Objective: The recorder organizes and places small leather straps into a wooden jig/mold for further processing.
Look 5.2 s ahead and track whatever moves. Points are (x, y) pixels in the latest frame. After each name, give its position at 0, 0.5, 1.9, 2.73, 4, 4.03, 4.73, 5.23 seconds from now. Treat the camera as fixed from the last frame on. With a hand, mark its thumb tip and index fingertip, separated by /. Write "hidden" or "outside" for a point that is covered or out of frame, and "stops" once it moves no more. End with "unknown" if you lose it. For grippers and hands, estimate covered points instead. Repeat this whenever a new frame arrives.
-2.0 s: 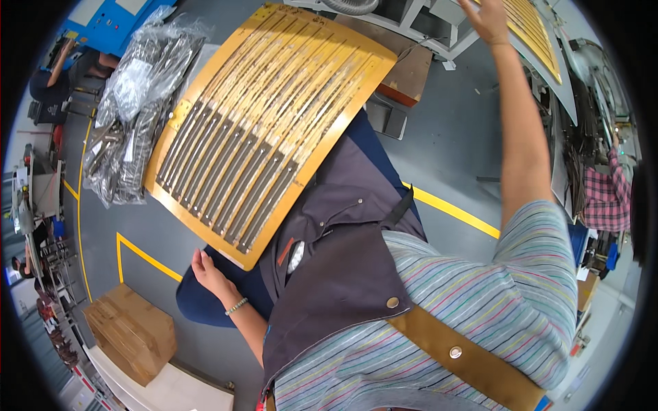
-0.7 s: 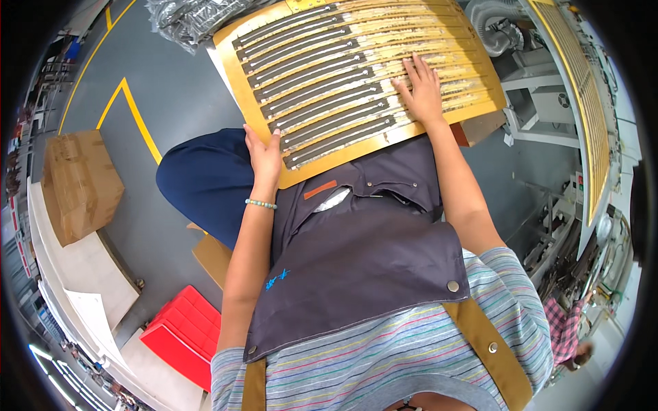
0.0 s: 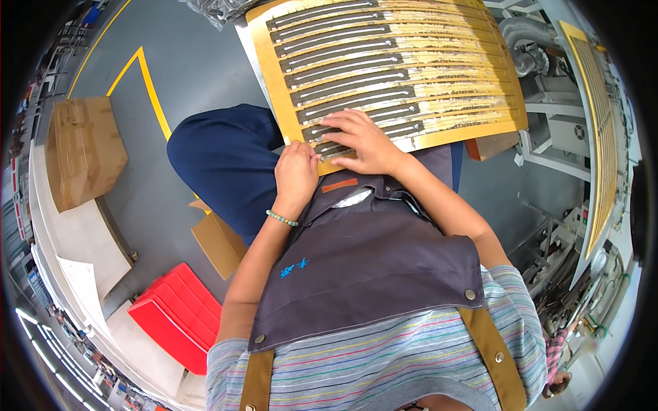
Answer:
bunch of dark olive strips: (344, 80) (344, 77) (352, 50) (337, 39) (330, 30) (334, 31) (151, 207) (276, 241)
left hand: (319, 156)/(312, 156) (314, 134)/(307, 133) (294, 79)/(285, 77) (290, 40)/(284, 43) (309, 26)/(305, 26) (322, 27)/(317, 28) (127, 203)/(131, 191) (286, 240)/(284, 240)
right hand: (335, 158)/(326, 138) (328, 140)/(323, 123) (334, 56)/(338, 53) (334, 45)/(329, 32) (337, 37)/(329, 18) (339, 36)/(331, 18) (224, 158)/(186, 152) (348, 94)/(337, 82)

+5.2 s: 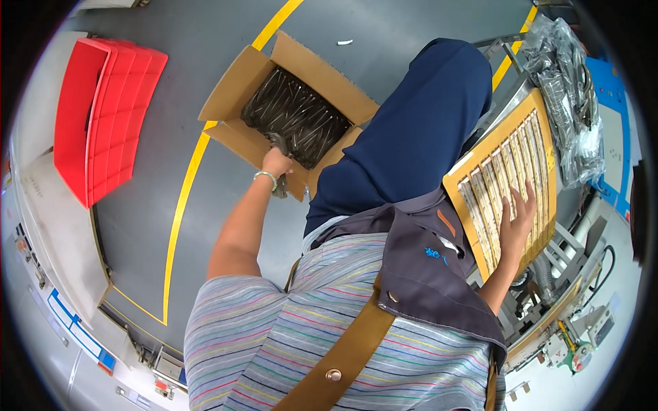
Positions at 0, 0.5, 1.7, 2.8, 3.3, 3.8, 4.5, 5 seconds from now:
yellow slotted jig board: (511, 185) (511, 185) (511, 185) (511, 185) (496, 196) (492, 197) (481, 187) (481, 187)
bundle of olive zipper strips: hidden hidden (582, 84) (594, 96) (595, 237) (546, 261) (510, 236) (513, 228)
left hand: (290, 162)/(285, 160) (325, 166)/(319, 164) (500, 123)/(500, 108) (498, 129)/(503, 111) (487, 122)/(503, 98) (457, 147)/(465, 116) (451, 131)/(465, 104) (481, 164)/(494, 142)
right hand: (508, 200)/(513, 188) (477, 188)/(488, 172) (579, 108)/(583, 108) (595, 98)/(593, 101) (588, 243)/(585, 234) (535, 268)/(534, 264) (509, 257)/(510, 256) (501, 233)/(507, 221)

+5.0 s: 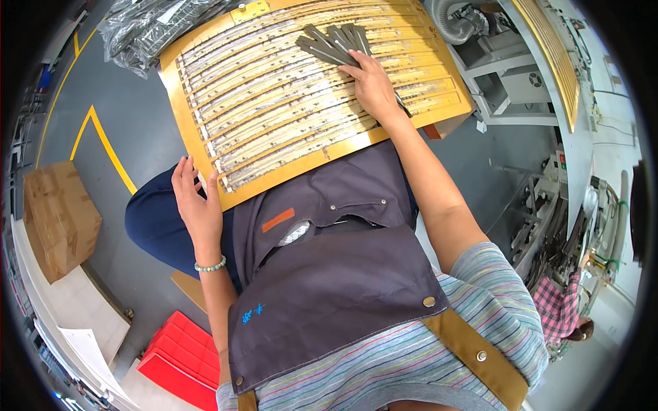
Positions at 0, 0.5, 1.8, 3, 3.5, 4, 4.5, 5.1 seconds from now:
bundle of olive zipper strips: (352, 57) (371, 67) stops
left hand: (211, 172)/(190, 156) (217, 167)/(203, 151) (226, 186)/(223, 186) (232, 175)/(192, 168) (230, 175)/(191, 170) (236, 171)/(201, 157) (293, 166)/(301, 152) (318, 163)/(327, 143)
right hand: (359, 76)/(341, 67) (394, 79)/(398, 76) (318, 146)/(322, 148) (319, 137)/(326, 136) (319, 138)/(326, 137) (318, 140)/(324, 135) (317, 138)/(323, 133) (387, 111)/(393, 105)

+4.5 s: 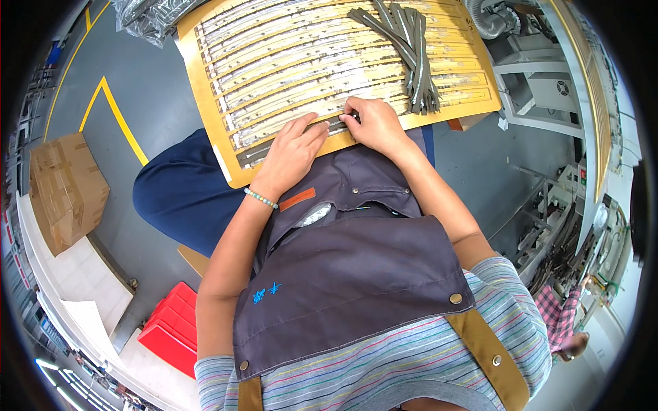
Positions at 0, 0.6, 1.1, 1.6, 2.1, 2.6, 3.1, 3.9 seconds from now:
olive zipper strip: hidden hidden hidden hidden (446, 66) (425, 82) (327, 150) (292, 118)
left hand: (316, 145)/(326, 131) (343, 144)/(353, 124) (356, 149)/(368, 125) (256, 179)/(264, 155) (254, 153)/(252, 138) (354, 163)/(355, 130) (317, 156)/(316, 155) (238, 138)/(234, 135)
right hand: (343, 118)/(350, 113) (419, 98)/(426, 93) (428, 87)/(433, 87) (418, 87)/(426, 91) (451, 81)/(452, 80) (428, 90)/(420, 80) (351, 108)/(338, 93) (342, 100)/(345, 103)

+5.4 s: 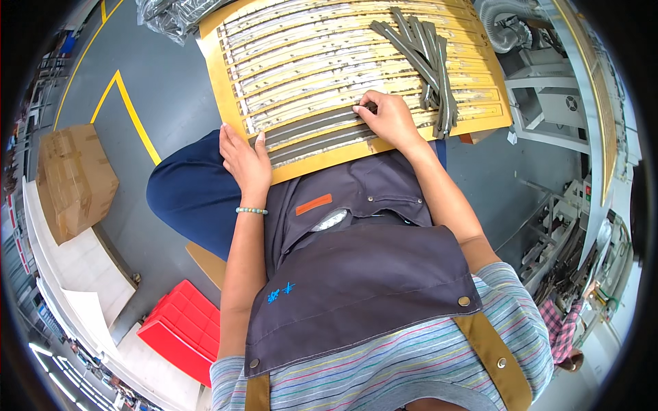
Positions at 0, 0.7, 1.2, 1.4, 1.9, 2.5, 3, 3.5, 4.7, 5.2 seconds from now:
olive zipper strip: (311, 124) (313, 124) (310, 126) (311, 126) (319, 121) (296, 123) stops
olive zipper strip: hidden hidden hidden hidden (442, 101) (348, 144) (335, 157) (306, 104) stops
left hand: (260, 136)/(224, 125) (338, 139)/(347, 120) (360, 134)/(372, 115) (363, 134)/(376, 113) (255, 164)/(263, 144) (330, 166)/(334, 136) (284, 171)/(289, 167) (249, 123)/(244, 118) (251, 120)/(219, 110) (250, 121)/(219, 110)
right hand: (356, 109)/(361, 108) (397, 89)/(410, 81) (432, 111)/(438, 103) (426, 99)/(430, 94) (431, 81)/(437, 80) (366, 149)/(361, 133) (383, 150)/(377, 151) (355, 89)/(361, 92) (351, 91)/(360, 89) (350, 91)/(359, 87)

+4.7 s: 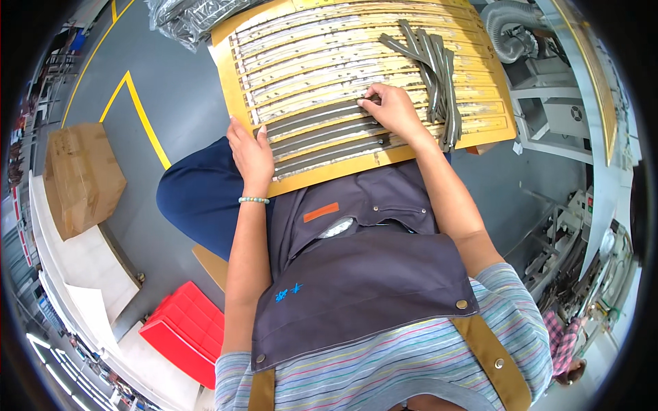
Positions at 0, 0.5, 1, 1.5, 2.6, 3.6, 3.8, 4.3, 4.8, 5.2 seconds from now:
olive zipper strip: hidden hidden hidden (446, 108) (365, 106) (310, 99) stops
left hand: (262, 129)/(230, 118) (261, 130)/(230, 118) (350, 131)/(361, 112) (362, 128)/(374, 107) (337, 145)/(331, 103) (254, 114)/(251, 113) (253, 116)/(250, 116) (253, 116)/(241, 112) (259, 112)/(223, 105) (258, 112)/(224, 105)
right hand: (360, 103)/(368, 101) (359, 103)/(367, 100) (416, 95)/(429, 91) (446, 117)/(453, 110) (389, 118)/(381, 103) (360, 87)/(367, 90) (357, 88)/(366, 90) (353, 89)/(365, 89) (355, 85)/(365, 84) (355, 84)/(365, 83)

